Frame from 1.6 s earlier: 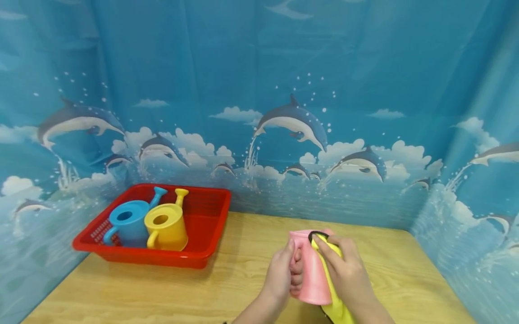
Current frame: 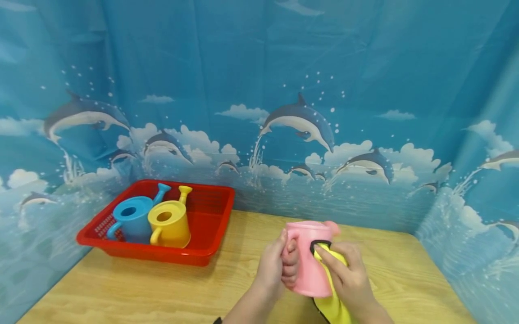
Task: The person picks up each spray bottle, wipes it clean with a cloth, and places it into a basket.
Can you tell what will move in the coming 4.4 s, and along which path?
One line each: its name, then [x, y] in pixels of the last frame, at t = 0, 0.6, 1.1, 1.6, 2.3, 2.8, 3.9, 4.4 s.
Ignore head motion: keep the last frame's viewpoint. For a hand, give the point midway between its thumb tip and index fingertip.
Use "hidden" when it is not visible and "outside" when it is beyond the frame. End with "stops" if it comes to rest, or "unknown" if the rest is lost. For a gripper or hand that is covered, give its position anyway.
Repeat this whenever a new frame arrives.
pink watering can: [310, 257] [301, 248] [320, 266] [300, 244] [311, 256] [316, 262] [329, 270] [310, 248]
yellow cloth with black trim: [332, 288] [322, 293] [346, 290] [321, 293] [332, 293] [341, 296] [354, 294] [330, 297]
left hand: [285, 240] [272, 233] [288, 244] [266, 230] [276, 236] [281, 241] [287, 247] [265, 235]
right hand: [318, 256] [310, 270] [344, 239] [315, 261] [333, 246] [340, 243] [357, 233] [336, 244]

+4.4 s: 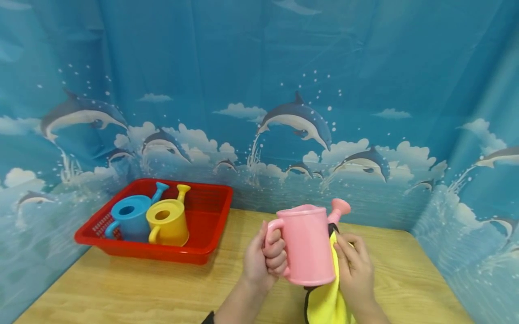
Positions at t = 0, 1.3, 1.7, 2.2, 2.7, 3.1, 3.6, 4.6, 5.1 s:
pink watering can: [307, 245] [323, 257] [304, 241] [325, 259] [303, 239] [285, 226] [286, 231] [291, 237] [287, 235]
yellow cloth with black trim: [328, 293] [365, 283] [319, 292] [362, 256] [320, 292] [329, 289] [345, 276] [349, 273] [349, 272]
left hand: [263, 233] [271, 242] [253, 230] [272, 241] [253, 230] [241, 224] [260, 233] [292, 263] [291, 265]
right hand: [333, 241] [361, 232] [339, 247] [372, 228] [333, 244] [329, 248] [357, 229] [361, 227] [362, 227]

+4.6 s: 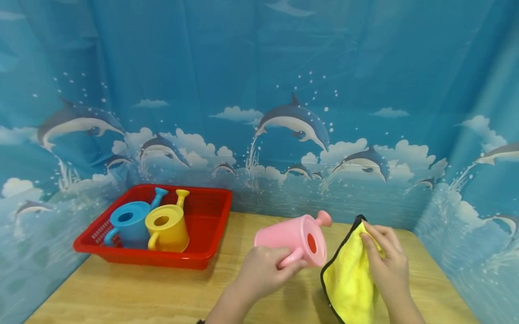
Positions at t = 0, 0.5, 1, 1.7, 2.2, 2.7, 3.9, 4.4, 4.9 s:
pink watering can: [290, 240] [286, 239] [293, 249] [291, 253] [311, 301] [288, 265] [292, 279] [295, 280] [298, 286]
yellow cloth with black trim: [350, 276] [350, 275] [335, 286] [329, 296] [332, 298] [335, 299] [330, 294] [332, 294] [328, 291]
left hand: [292, 268] [291, 269] [303, 280] [307, 285] [310, 295] [301, 284] [292, 286] [295, 290] [290, 293]
right hand: [362, 228] [362, 228] [332, 248] [305, 271] [272, 254] [294, 269] [287, 268] [287, 260] [272, 256]

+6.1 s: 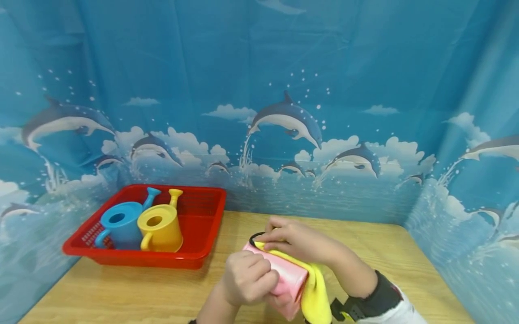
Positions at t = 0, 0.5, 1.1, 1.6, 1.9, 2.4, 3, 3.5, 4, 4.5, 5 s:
pink watering can: [281, 274] [275, 269] [280, 270] [274, 271] [271, 269] [281, 276] [271, 271] [273, 271] [279, 274] [266, 271] [268, 271]
yellow cloth with black trim: [314, 286] [326, 288] [314, 287] [314, 284] [318, 286] [323, 287] [314, 286] [319, 289] [326, 287] [313, 289] [317, 290]
left hand: [277, 288] [271, 283] [278, 290] [266, 286] [262, 286] [270, 298] [257, 284] [260, 289] [262, 296] [241, 284] [241, 281]
right hand: [260, 246] [289, 255] [266, 243] [271, 245] [290, 254] [273, 237] [276, 242] [287, 247] [268, 231] [272, 240] [285, 248]

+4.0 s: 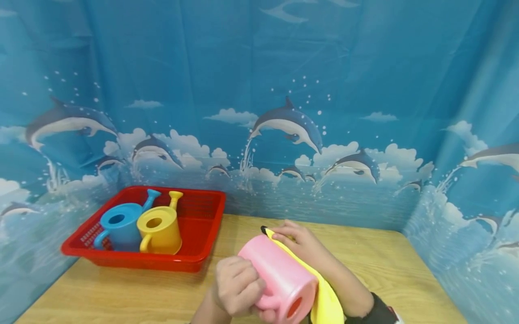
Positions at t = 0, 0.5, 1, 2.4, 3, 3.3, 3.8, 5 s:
pink watering can: [279, 277] [266, 273] [268, 273] [264, 269] [282, 276] [277, 274] [268, 272] [267, 270]
yellow cloth with black trim: [324, 292] [312, 294] [316, 294] [329, 299] [335, 293] [331, 294] [320, 297] [322, 301]
left hand: [262, 298] [241, 286] [241, 283] [242, 281] [263, 294] [250, 292] [237, 280] [242, 275]
right hand: [268, 235] [271, 244] [284, 252] [297, 275] [282, 245] [281, 250] [298, 271] [284, 264]

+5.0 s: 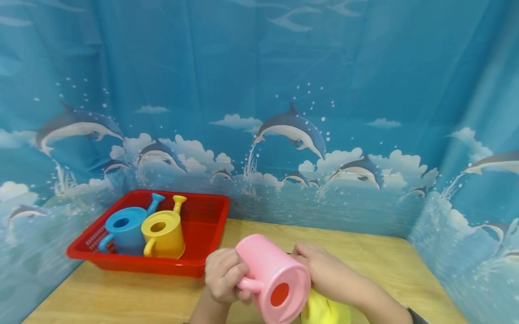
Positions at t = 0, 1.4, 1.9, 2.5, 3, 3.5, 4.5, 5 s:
pink watering can: [272, 276] [255, 256] [245, 241] [224, 222] [199, 214] [191, 215] [195, 222] [196, 224]
yellow cloth with black trim: [326, 308] [362, 275] [372, 273] [374, 274] [375, 274] [380, 275] [382, 276] [385, 279]
left hand: [247, 281] [225, 249] [209, 228] [189, 219] [170, 212] [168, 215] [171, 222] [177, 230]
right hand: [289, 270] [383, 232] [383, 233] [389, 232] [392, 232] [398, 231] stops

